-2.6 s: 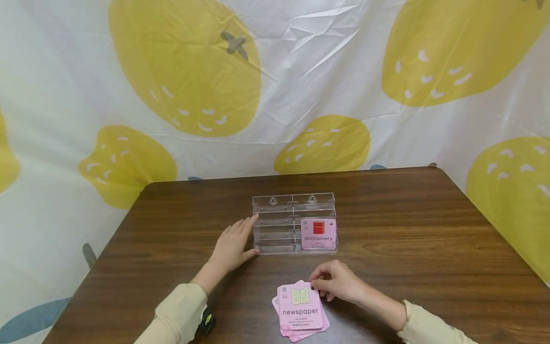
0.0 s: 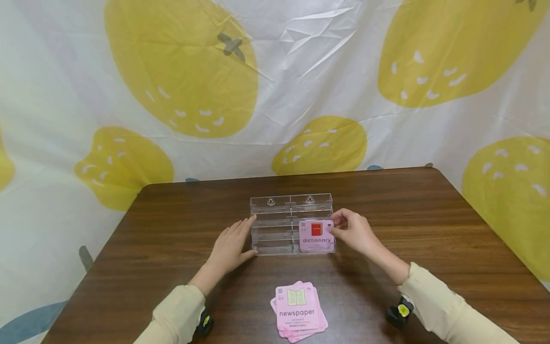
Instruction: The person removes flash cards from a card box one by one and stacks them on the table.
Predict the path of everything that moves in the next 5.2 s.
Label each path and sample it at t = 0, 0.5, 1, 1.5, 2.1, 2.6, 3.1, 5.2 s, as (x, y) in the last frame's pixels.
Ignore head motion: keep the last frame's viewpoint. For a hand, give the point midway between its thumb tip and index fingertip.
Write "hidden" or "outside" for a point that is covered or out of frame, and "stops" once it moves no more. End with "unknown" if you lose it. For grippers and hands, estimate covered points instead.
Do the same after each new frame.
pink dictionary flash card: (317, 236) (316, 237) (315, 232) (314, 228) (307, 241) (303, 256) (299, 271) (291, 303)
right hand: (330, 221) (330, 223) (330, 219) (330, 216) (325, 226) (321, 238) (315, 250) (303, 278)

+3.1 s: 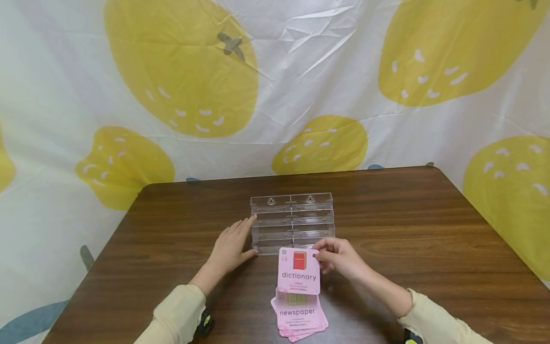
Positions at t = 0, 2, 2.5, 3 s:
pink dictionary flash card: (299, 270) (292, 303) stops
right hand: (316, 250) (303, 278) (307, 275) unknown

